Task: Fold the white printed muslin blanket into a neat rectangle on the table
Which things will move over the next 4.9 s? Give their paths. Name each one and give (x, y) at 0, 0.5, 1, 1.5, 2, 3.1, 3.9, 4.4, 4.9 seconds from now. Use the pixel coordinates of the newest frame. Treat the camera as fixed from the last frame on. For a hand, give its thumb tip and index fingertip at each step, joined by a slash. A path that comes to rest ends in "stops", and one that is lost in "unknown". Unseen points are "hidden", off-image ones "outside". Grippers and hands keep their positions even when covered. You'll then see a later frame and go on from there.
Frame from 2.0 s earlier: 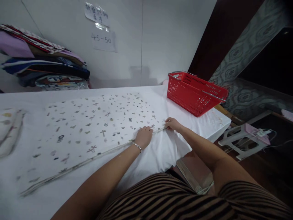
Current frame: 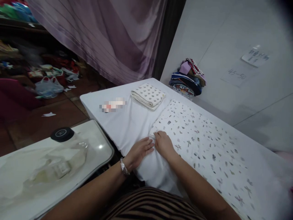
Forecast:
white printed muslin blanket: (204, 150) (204, 148) (203, 144) (203, 142) (203, 141) (204, 142) (204, 142) (201, 140) (196, 136)
left hand: (151, 141)/(151, 139) (157, 134)/(158, 133) (155, 132)/(155, 134) (155, 132)/(154, 133) (153, 132)/(153, 135) (153, 133)/(154, 136) (152, 132)/(154, 134) (152, 133)/(151, 135) (147, 134)/(146, 136)
right hand: (158, 141)/(154, 136) (161, 137)/(156, 131) (156, 135)/(153, 133) (157, 132)/(154, 132) (155, 135)/(154, 134) (154, 136)/(155, 136) (155, 135)/(154, 137) (155, 136)/(152, 137) (168, 141)/(164, 142)

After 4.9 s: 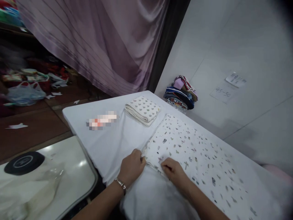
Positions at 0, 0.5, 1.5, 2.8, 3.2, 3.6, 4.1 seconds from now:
white printed muslin blanket: (197, 160) (180, 158) stops
right hand: (165, 165)/(161, 167) (160, 131)/(155, 131) (157, 132)/(155, 133) (158, 133)/(156, 134) (159, 133)/(157, 133) (163, 133)/(160, 134) (160, 133)/(157, 133)

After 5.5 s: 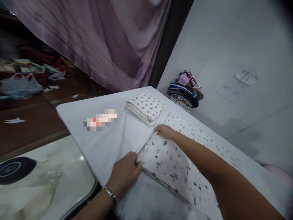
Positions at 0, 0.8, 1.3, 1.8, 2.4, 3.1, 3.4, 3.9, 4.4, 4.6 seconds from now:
white printed muslin blanket: (184, 164) (187, 164) (186, 163) (186, 159) stops
left hand: (138, 162)/(135, 165) (160, 134)/(156, 134) (156, 131)/(154, 133) stops
right hand: (159, 133)/(154, 132) (159, 133)/(156, 132) (160, 132)/(156, 130) (169, 122)/(166, 122) stops

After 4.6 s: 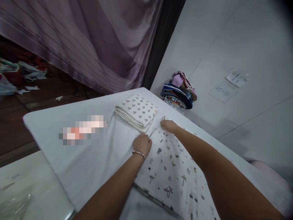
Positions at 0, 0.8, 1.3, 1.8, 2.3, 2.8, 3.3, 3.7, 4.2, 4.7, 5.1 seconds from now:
left hand: (149, 140)/(148, 141) (150, 140)/(148, 141) (150, 140)/(148, 141) (150, 140)/(148, 140) (150, 140)/(148, 141) (149, 140)/(148, 141) (150, 139)/(149, 139) (155, 142)/(154, 143) stops

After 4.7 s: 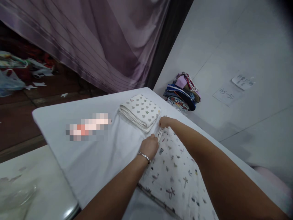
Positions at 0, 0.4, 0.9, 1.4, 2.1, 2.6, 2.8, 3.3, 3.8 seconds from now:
white printed muslin blanket: (184, 166) (185, 166) (184, 167) (184, 167) (184, 167) (185, 169) (185, 173) (195, 170) (195, 171)
left hand: (157, 143)/(156, 143) (156, 142)/(155, 142) (155, 141)/(154, 141) (152, 139)/(151, 141) stops

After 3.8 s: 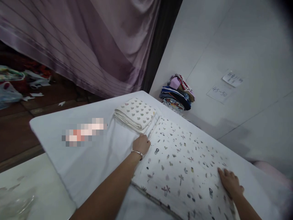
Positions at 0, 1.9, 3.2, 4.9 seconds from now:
white printed muslin blanket: (189, 167) (173, 162) stops
left hand: (148, 141)/(147, 142) (153, 146)/(154, 146) (154, 148)/(155, 148) (154, 148)/(155, 148)

